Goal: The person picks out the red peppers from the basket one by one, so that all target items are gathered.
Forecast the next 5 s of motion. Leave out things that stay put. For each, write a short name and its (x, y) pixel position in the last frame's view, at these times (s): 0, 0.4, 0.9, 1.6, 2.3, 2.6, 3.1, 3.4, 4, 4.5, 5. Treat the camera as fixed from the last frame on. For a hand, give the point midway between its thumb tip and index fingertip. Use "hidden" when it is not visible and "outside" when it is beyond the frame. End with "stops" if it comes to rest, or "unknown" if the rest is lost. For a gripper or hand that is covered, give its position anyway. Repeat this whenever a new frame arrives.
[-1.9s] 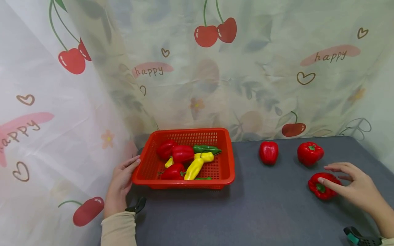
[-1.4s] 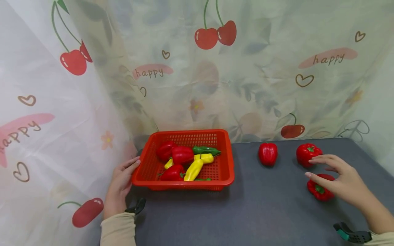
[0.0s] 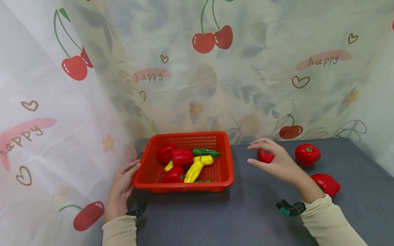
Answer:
right hand: (247, 154) (235, 147) (222, 146) (208, 147) (193, 143) (187, 146) (185, 150) (184, 151) (182, 154) stops

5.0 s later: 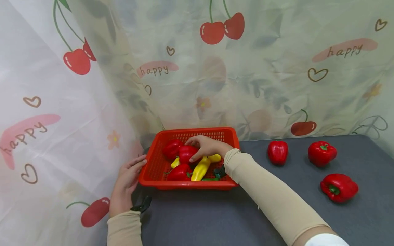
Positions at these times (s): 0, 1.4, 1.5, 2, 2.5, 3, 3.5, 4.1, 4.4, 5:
red bell pepper: (188, 154) (198, 139) (203, 138) (227, 134) (256, 141) (287, 152) (303, 164) (306, 167) stops
right hand: (188, 152) (198, 137) (203, 135) (226, 132) (253, 137) (282, 148) (299, 158) (302, 161) stops

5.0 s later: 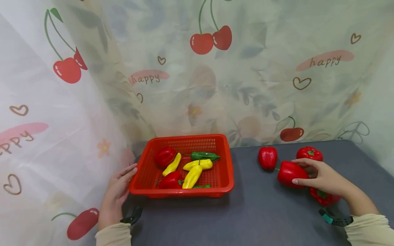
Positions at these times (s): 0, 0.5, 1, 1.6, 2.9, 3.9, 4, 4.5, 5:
red bell pepper: (292, 174) (293, 175) (293, 175) (294, 174) (284, 172) stops
right hand: (290, 168) (289, 168) (288, 170) (290, 167) (253, 157) (204, 165) (200, 165) (185, 170) (173, 173)

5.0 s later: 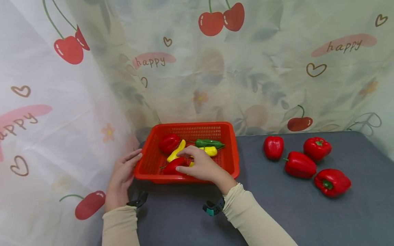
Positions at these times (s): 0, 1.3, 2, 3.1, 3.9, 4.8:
red bell pepper: (175, 167) (174, 167) (174, 166) (174, 166) (174, 156) (217, 134)
right hand: (178, 161) (173, 162) (175, 163) (174, 163) (176, 151) (219, 130)

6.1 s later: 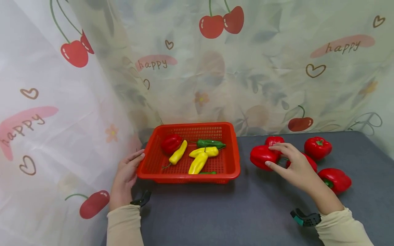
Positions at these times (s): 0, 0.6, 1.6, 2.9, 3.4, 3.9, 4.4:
red bell pepper: (265, 157) (270, 162) (272, 164) (272, 168) stops
right hand: (265, 156) (268, 159) (268, 162) (267, 162) (266, 157) (260, 145) (246, 140)

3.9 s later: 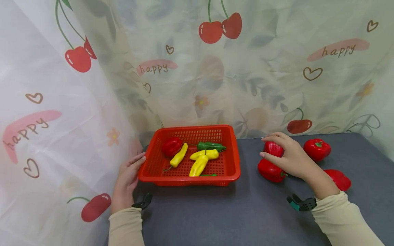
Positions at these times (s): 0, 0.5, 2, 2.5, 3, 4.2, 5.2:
right hand: (259, 147) (246, 141) (200, 136) (191, 135) (184, 137) (176, 141) (174, 143)

